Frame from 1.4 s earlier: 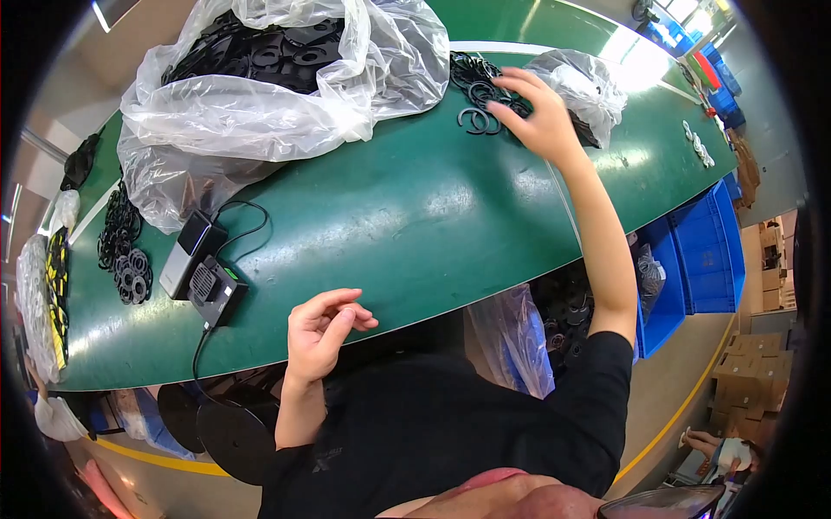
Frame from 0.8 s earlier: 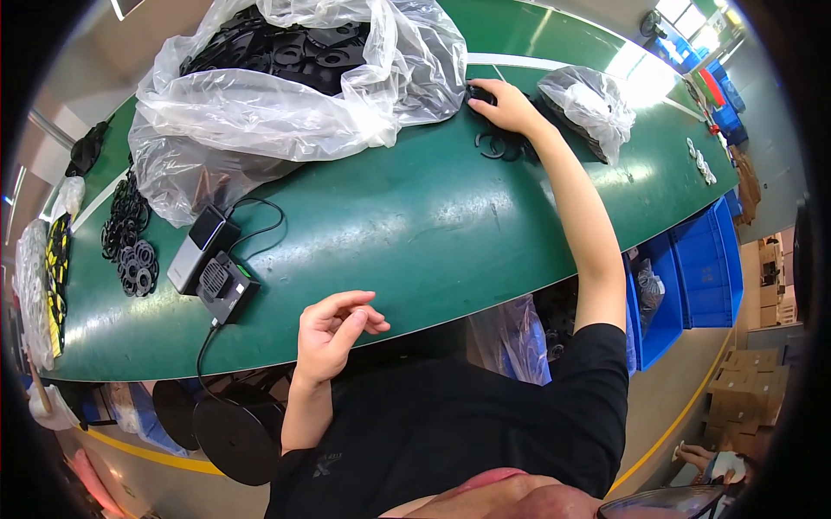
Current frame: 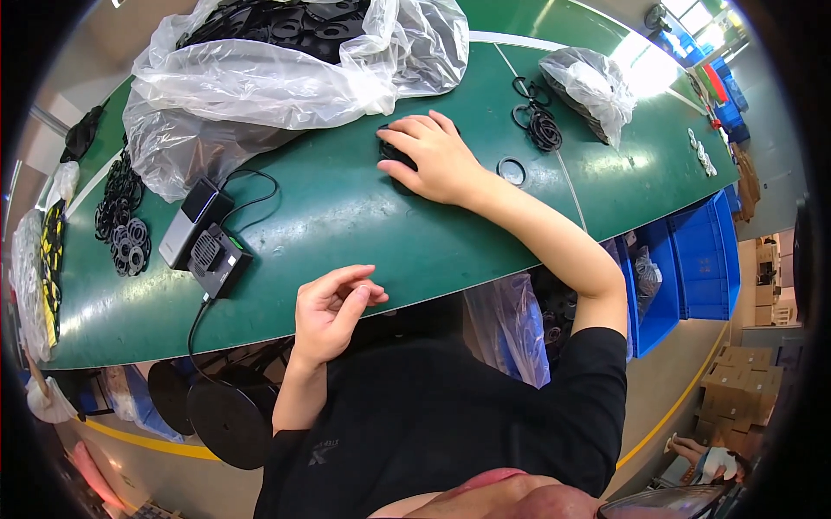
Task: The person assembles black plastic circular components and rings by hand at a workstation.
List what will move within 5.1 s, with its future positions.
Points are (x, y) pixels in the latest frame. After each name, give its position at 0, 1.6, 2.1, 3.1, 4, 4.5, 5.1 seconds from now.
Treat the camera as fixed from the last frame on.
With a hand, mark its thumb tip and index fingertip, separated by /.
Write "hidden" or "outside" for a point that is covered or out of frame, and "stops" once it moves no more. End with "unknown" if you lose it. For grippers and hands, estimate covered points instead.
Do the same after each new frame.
pile of black plastic rings: (409, 149) (391, 173) stops
small clear bag of black parts: (588, 92) (588, 92) (588, 92) (511, 68) (507, 70) stops
right hand: (390, 165)/(386, 134) (445, 190)/(454, 151) (514, 98)/(538, 69) (509, 89)/(498, 65) (506, 70)/(504, 60) (494, 68)/(491, 54) (514, 52)/(508, 63)

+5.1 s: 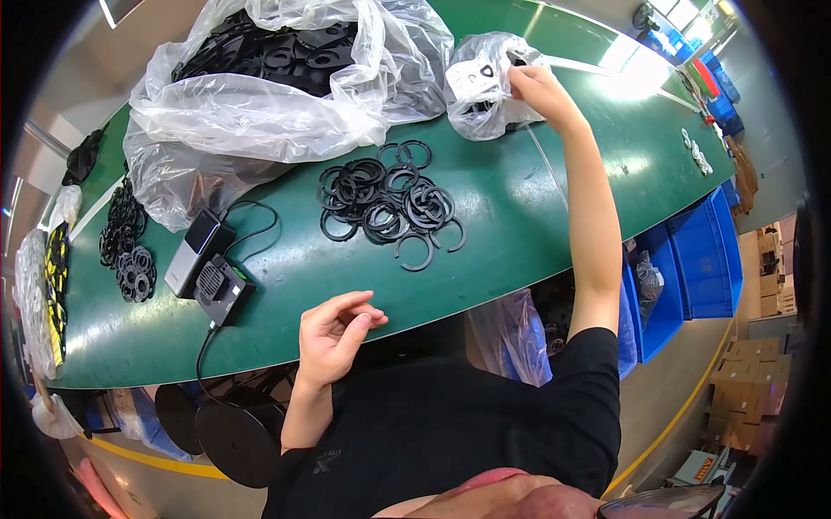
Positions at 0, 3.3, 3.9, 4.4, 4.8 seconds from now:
small clear bag of black parts: (495, 86) (523, 77) (488, 94) (480, 81) (487, 79)
right hand: (505, 70)/(499, 81) outside (492, 6)/(493, 4) (485, 108)/(489, 97) (470, 147)/(486, 133)

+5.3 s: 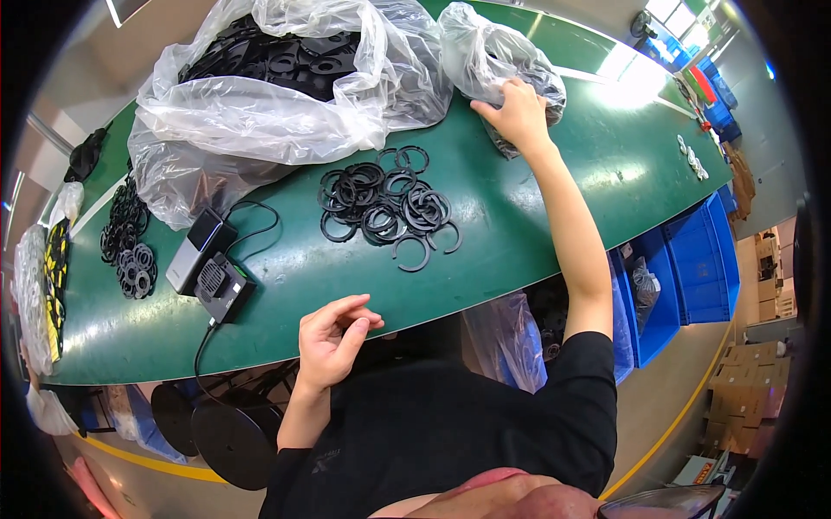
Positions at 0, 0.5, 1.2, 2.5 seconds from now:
right hand: (481, 109)/(499, 95) (464, 109)/(468, 90) (500, 68)/(492, 62) (495, 88)/(495, 75)

